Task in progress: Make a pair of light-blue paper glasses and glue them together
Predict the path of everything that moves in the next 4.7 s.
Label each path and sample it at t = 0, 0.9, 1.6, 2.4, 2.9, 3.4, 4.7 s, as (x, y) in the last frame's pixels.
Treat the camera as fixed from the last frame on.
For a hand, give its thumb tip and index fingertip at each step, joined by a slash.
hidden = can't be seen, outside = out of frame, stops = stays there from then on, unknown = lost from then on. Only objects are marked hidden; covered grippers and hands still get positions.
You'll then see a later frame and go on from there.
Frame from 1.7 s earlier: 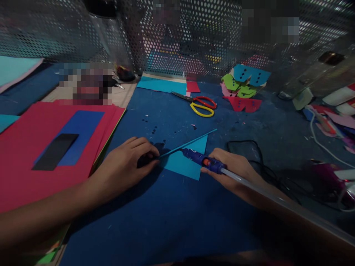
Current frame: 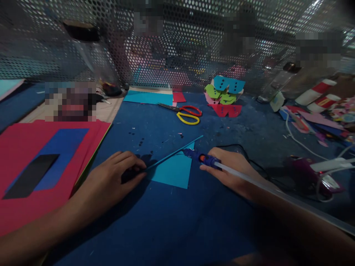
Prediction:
blue hot glue gun: (203, 159) (230, 133) (242, 132) (243, 136) stops
left hand: (146, 173)/(145, 170) (146, 173)/(145, 170) (142, 171)/(142, 167) (143, 169)/(144, 169) (143, 168)/(150, 166) (144, 172)/(152, 168) (154, 165)/(165, 162)
right hand: (203, 165)/(214, 167) (218, 143)/(214, 147) (240, 136)/(250, 134) (187, 153)/(183, 151) (186, 151)/(182, 151) (186, 152)/(182, 153) (184, 154)/(178, 154)

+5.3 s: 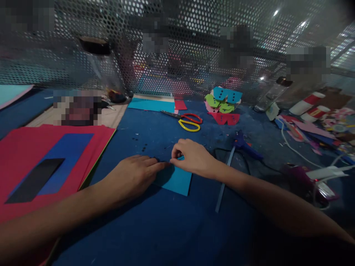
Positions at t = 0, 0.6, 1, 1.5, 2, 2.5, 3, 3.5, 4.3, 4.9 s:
left hand: (156, 168)/(168, 165) (158, 169)/(169, 166) (155, 168)/(169, 165) (155, 168)/(169, 165) (156, 168)/(169, 165) (159, 165)/(171, 162) (160, 162)/(170, 162) (149, 170)/(160, 169) (144, 174)/(153, 174) (153, 167)/(163, 170)
right hand: (173, 159)/(176, 160) (185, 155)/(184, 156) (191, 152)/(190, 152) (196, 150)/(196, 149) (184, 153)/(184, 154) (181, 155)/(180, 156) (180, 155)/(180, 156) (181, 155)/(180, 156) (172, 159)/(179, 157) (173, 159)/(179, 157)

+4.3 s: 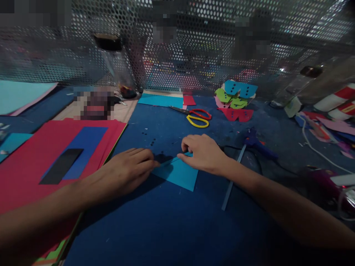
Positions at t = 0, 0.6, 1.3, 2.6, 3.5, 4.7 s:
left hand: (152, 167)/(160, 168) (161, 161)/(170, 165) (158, 162)/(166, 168) (157, 162)/(172, 168) (154, 161)/(172, 167) (152, 164)/(169, 168)
right hand: (180, 155)/(187, 153) (180, 154)/(186, 152) (192, 152)/(186, 152) (197, 148)/(194, 148) (204, 145)/(196, 147) (206, 146)/(199, 146)

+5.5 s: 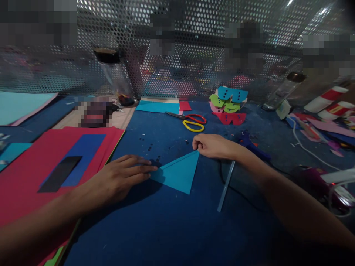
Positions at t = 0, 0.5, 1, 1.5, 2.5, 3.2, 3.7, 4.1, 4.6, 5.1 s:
left hand: (137, 175)/(153, 179) (140, 175)/(153, 181) (141, 175)/(158, 178) (152, 172)/(167, 176) (149, 173)/(165, 176) (143, 171)/(154, 180) (141, 170)/(146, 181) (145, 171)/(149, 180) (152, 170)/(155, 171) (155, 170)/(152, 169)
right hand: (202, 149)/(196, 150) (185, 155)/(183, 156) (173, 162)/(176, 160) (174, 161)/(176, 160) (195, 151)/(192, 152) (201, 148)/(199, 149) (201, 148)/(200, 148) (200, 149)/(199, 149) stops

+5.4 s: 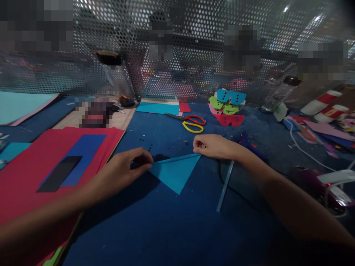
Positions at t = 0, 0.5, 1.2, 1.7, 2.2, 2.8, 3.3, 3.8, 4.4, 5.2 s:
light-blue paper triangle with folded edge: (176, 171) (174, 167) (176, 170) (174, 172) (170, 170) (169, 168) (171, 166) stops
left hand: (154, 164)/(151, 164) (149, 157)/(149, 156) (156, 168)/(162, 164) (155, 170)/(161, 169) (164, 189)/(160, 171) (162, 181)/(161, 170) (161, 196)/(174, 176) (163, 196)/(174, 173) (164, 197)/(172, 173) (165, 196)/(171, 173)
right hand: (195, 150)/(197, 151) (189, 150)/(194, 153) (189, 155)/(194, 158) (182, 175)/(189, 166) (174, 187)/(181, 178) (174, 170)/(179, 171) (176, 165)/(179, 165) (179, 174)/(177, 173) stops

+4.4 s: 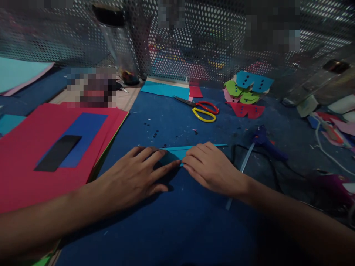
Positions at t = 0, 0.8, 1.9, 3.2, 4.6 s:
left hand: (169, 187)/(179, 163) (169, 186)/(177, 163) (167, 185)/(177, 166) (164, 182)/(177, 166) (172, 185)/(177, 169)
right hand: (187, 165)/(184, 164) (186, 165)/(184, 164) (185, 165)/(184, 164) (200, 163)/(191, 161) (190, 162)/(191, 161)

